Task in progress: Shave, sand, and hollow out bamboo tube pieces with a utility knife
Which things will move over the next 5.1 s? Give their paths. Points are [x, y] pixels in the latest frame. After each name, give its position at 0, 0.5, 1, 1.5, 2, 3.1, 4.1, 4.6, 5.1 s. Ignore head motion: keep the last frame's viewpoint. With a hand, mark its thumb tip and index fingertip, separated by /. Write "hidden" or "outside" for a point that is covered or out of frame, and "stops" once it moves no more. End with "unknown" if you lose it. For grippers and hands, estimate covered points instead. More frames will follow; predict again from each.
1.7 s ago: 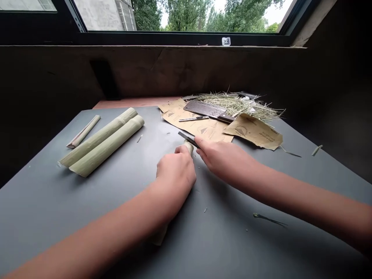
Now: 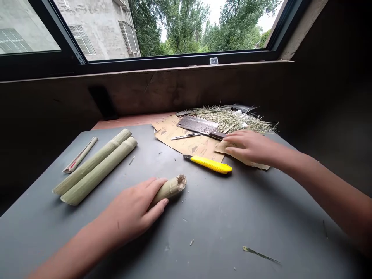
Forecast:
green bamboo tube: [148, 206] [135, 214] [132, 209] [130, 213] [133, 207] [134, 211] [138, 176] stops
small torn sandpaper sheet: [243, 153] [226, 152] [190, 172] [182, 176] [182, 161] [174, 172] [187, 190] [175, 171] [156, 151]
left hand: [166, 197]/[168, 188] [168, 206]/[167, 182] [167, 197]/[153, 198] [167, 194]/[152, 197] [166, 191]/[153, 193] [166, 196]/[156, 198] [109, 104]/[103, 104] [107, 114]/[104, 114] [111, 112]/[107, 110]
right hand: [224, 151]/[220, 143] [226, 160]/[211, 149] [188, 190]/[174, 178] [180, 184]/[166, 180] [182, 177]/[169, 176] [173, 178]/[164, 179] [169, 209]/[152, 202] [160, 190]/[147, 181] [152, 166]/[144, 161]

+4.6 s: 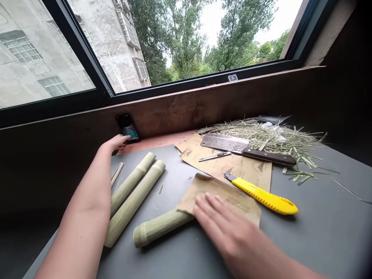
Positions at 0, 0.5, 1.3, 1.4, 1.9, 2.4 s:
green bamboo tube: [177, 218] [177, 218] [177, 218] [177, 218] [179, 225] [198, 247]
small torn sandpaper sheet: [221, 204] [190, 176] [212, 214] [213, 212] [219, 183] [216, 200]
left hand: [132, 137]/[130, 137] [137, 135]/[133, 133] [133, 138]/[129, 136] [130, 137]/[126, 135] [178, 244]/[169, 236] [196, 272]/[184, 259]
right hand: [213, 234]/[190, 219] [190, 196]/[178, 189] [226, 234]/[205, 232] [226, 232]/[204, 230] [229, 208]/[205, 202] [227, 221]/[199, 214]

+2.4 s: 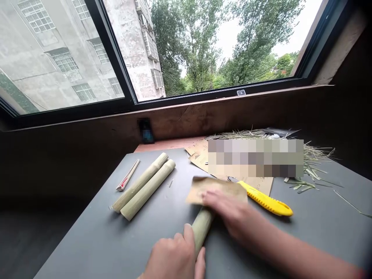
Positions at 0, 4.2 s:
green bamboo tube: [199, 230] [243, 229]
small torn sandpaper sheet: [217, 193] [244, 201]
left hand: [196, 252]/[186, 243] [151, 134]/[147, 133]
right hand: [225, 211]/[202, 203] [253, 220]/[233, 206]

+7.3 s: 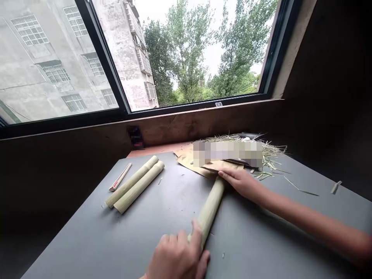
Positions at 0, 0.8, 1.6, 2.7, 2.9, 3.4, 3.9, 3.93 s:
green bamboo tube: [208, 213] [191, 226] [180, 207] [193, 215] [195, 233] [267, 255] outside outside
small torn sandpaper sheet: [224, 168] [202, 199] [248, 151] [253, 185] stops
left hand: [201, 253]/[195, 226] [186, 231]/[177, 233] [180, 223]/[177, 206] [154, 220]/[161, 218] [187, 222]/[184, 216] [240, 278]/[264, 258] [222, 264]/[234, 258] [219, 264]/[231, 255]
right hand: [217, 180]/[209, 178] [212, 204]/[198, 200] [256, 142]/[249, 148] [223, 235]/[209, 199] [226, 275]/[234, 270] outside outside outside

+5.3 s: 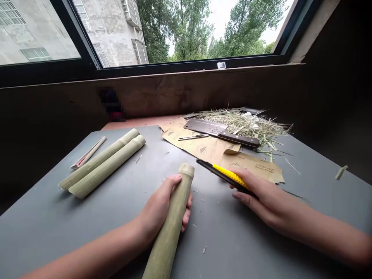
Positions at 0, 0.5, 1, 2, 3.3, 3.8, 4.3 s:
green bamboo tube: [171, 225] [175, 218] [178, 217] [180, 216] [180, 219] [179, 217] [175, 226]
yellow utility knife: [228, 175] [229, 196] [231, 205] [227, 207] [236, 209] [232, 205] [250, 159]
left hand: [182, 174]/[191, 206] [193, 178]/[189, 197] [196, 183]/[191, 198] [194, 187]/[189, 201] [202, 189]/[193, 201] [201, 185]/[190, 199] [193, 182]/[188, 199]
right hand: [234, 193]/[223, 175] [227, 204]/[223, 200] [228, 216]/[234, 219] [232, 207]/[233, 199] [233, 217]/[236, 216] [229, 217]/[235, 208] [256, 170]/[252, 165]

